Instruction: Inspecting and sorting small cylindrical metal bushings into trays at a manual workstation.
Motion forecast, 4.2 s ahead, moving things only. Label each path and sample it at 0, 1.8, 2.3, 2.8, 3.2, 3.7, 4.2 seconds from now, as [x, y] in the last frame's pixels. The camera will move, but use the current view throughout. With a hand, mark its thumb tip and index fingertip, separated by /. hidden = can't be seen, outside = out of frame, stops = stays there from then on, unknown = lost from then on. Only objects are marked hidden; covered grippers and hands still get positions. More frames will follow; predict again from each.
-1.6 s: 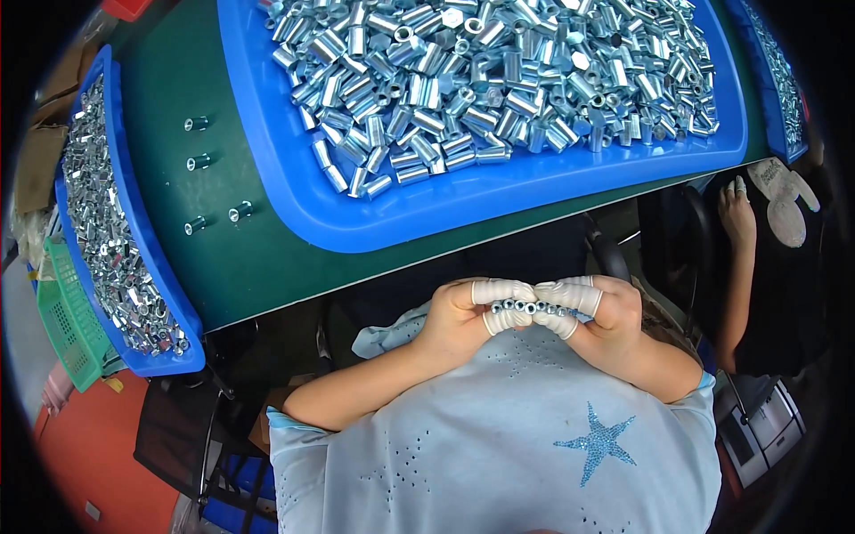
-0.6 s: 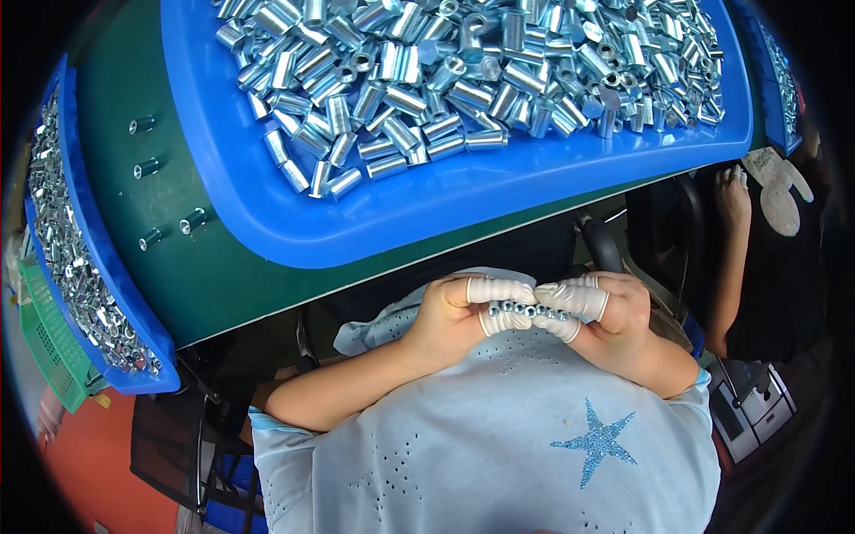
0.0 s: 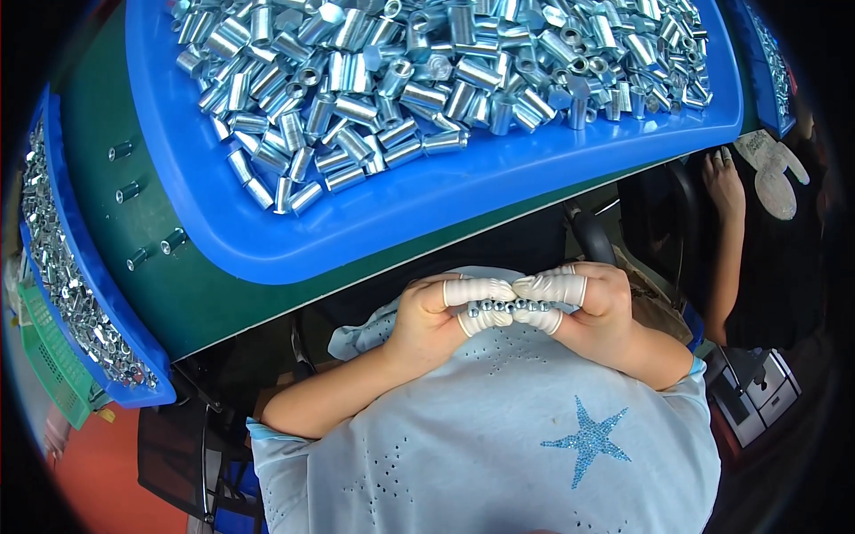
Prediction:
bunch of silver metal bushings: [509, 306] [508, 301] [508, 302] [506, 311] [503, 322] [486, 338] [483, 343]
right hand: [519, 317]/[520, 290] [518, 313]/[514, 283] [516, 316]/[514, 283] [512, 325]/[512, 295] [510, 333]/[510, 303] [494, 350]/[487, 320] [496, 355]/[492, 324]

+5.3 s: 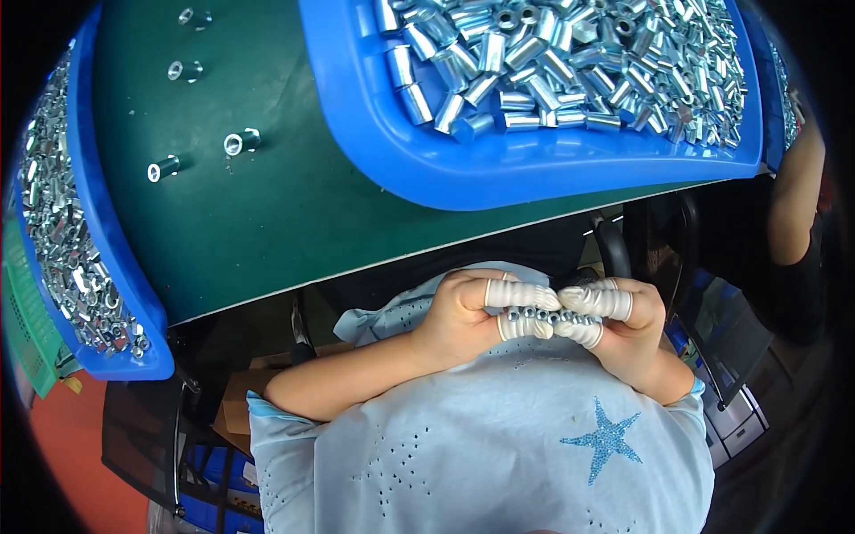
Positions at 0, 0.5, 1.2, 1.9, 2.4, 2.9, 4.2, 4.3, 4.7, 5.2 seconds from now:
bunch of silver metal bushings: [552, 316] [539, 305] [442, 305] [447, 306] [451, 311] [430, 326] [477, 286] [478, 286] [484, 282] [498, 293]
left hand: [543, 335]/[553, 300] [530, 327]/[539, 286] [443, 327]/[444, 272] [260, 243]/[202, 216] [442, 329]/[446, 302] [374, 317]/[376, 306] [451, 324]/[474, 300] [455, 324]/[476, 298] [466, 305]/[481, 282] [486, 305]/[485, 285]
right hand: [557, 332]/[561, 298] [561, 318]/[537, 264] [476, 275]/[416, 272] [460, 298]/[412, 281] [445, 323]/[411, 310] [443, 332]/[403, 309] [491, 276]/[452, 273] [492, 275]/[452, 273] [493, 261]/[461, 258] [508, 297]/[499, 276]

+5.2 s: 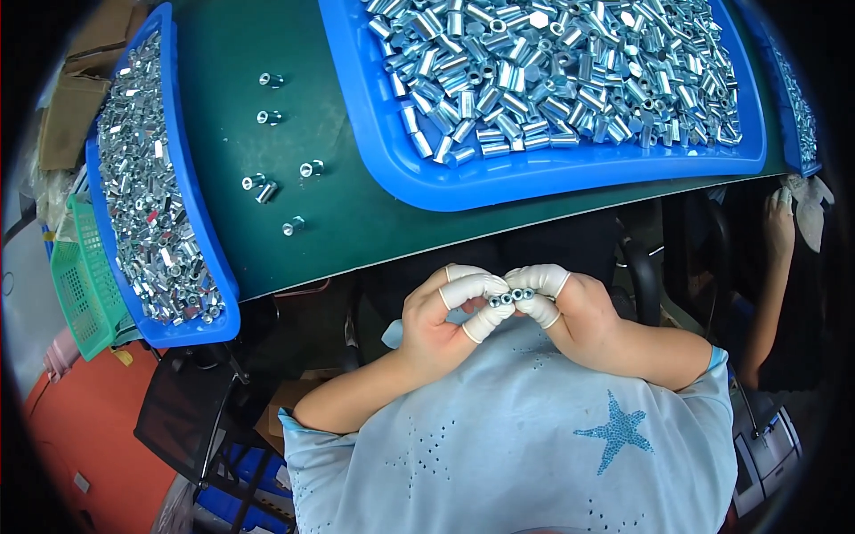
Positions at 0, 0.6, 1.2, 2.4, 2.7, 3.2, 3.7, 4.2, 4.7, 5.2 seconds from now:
bunch of silver metal bushings: [512, 296] [527, 306] [532, 310] [538, 309] [528, 294] [524, 288] [527, 290] [531, 293] [579, 284] hidden
left hand: [502, 307]/[499, 288] [519, 320]/[515, 294] [524, 323]/[522, 298] [530, 325]/[531, 297] [524, 280]/[542, 267] [515, 261]/[542, 271] [518, 263]/[542, 272] [513, 247]/[553, 272] [547, 207]/[611, 252] unknown
right hand: [521, 301]/[513, 281] [533, 313]/[531, 288] [537, 320]/[537, 294] [542, 320]/[548, 296] [538, 317]/[533, 293] [552, 309]/[540, 274] [551, 310]/[549, 247] [556, 312]/[561, 241] [623, 307]/[640, 218] [717, 83]/[723, 52]

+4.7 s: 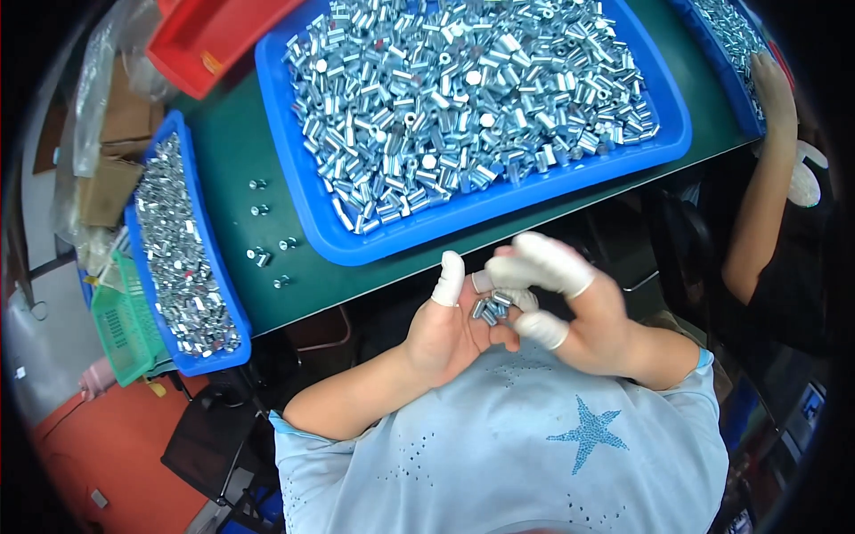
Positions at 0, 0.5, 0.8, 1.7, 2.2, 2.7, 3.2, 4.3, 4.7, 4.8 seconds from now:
bunch of silver metal bushings: [490, 308] outside hidden hidden hidden hidden hidden hidden hidden hidden
left hand: [446, 252]/[525, 277] outside outside [414, 23]/[402, 19] [410, 9]/[425, 8] [418, 8]/[417, 2] [440, 6]/outside outside [353, 15]/[362, 25] [324, 51]/[336, 48]
right hand: [525, 322]/[520, 244] [582, 89]/[586, 51] [583, 84]/[586, 54] [469, 2]/outside outside outside outside outside/[475, 1] outside [378, 3]/outside

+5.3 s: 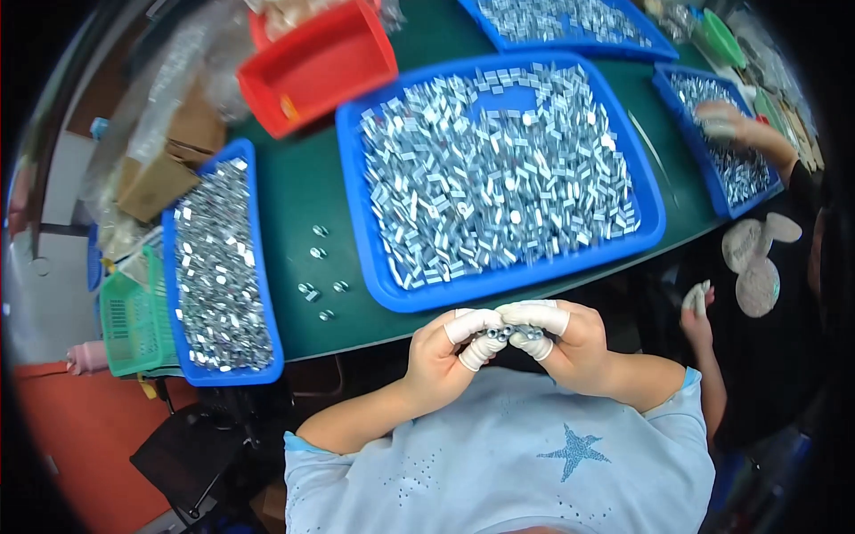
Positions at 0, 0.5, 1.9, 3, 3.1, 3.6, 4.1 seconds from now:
bunch of silver metal bushings: [513, 331] [516, 363] [510, 373] [511, 382] [512, 383] [499, 389] [490, 394]
left hand: [495, 338]/[495, 318] [503, 366]/[504, 351] [495, 377]/[500, 363] [497, 387]/[499, 371] [497, 388]/[498, 372] [494, 397]/[483, 370] [489, 403]/[477, 374]
right hand: [513, 338]/[507, 316] [518, 370]/[516, 346] [514, 381]/[512, 359] [516, 390]/[512, 365] [517, 391]/[513, 366] [520, 397]/[506, 369] [525, 408]/[504, 379]

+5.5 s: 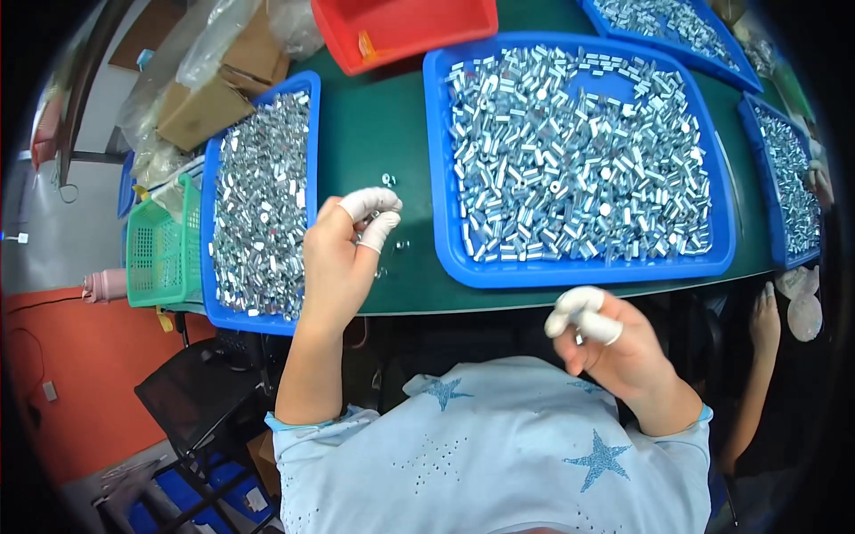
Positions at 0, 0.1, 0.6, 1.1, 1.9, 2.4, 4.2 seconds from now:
bunch of silver metal bushings: [580, 331] [623, 274] hidden hidden hidden hidden hidden
left hand: [404, 223]/[396, 210] [402, 218]/[396, 206] [413, 228]/[411, 210] [534, 117]/[534, 97] [588, 75]/[584, 67] [587, 84]/[584, 76] [575, 65]/[574, 65]
right hand: [588, 314]/[562, 311] [640, 259]/[614, 251] [678, 1]/[674, 13] [594, 85]/[596, 76] [634, 90]/[628, 87] [617, 97]/[615, 88] [606, 97]/[602, 97]

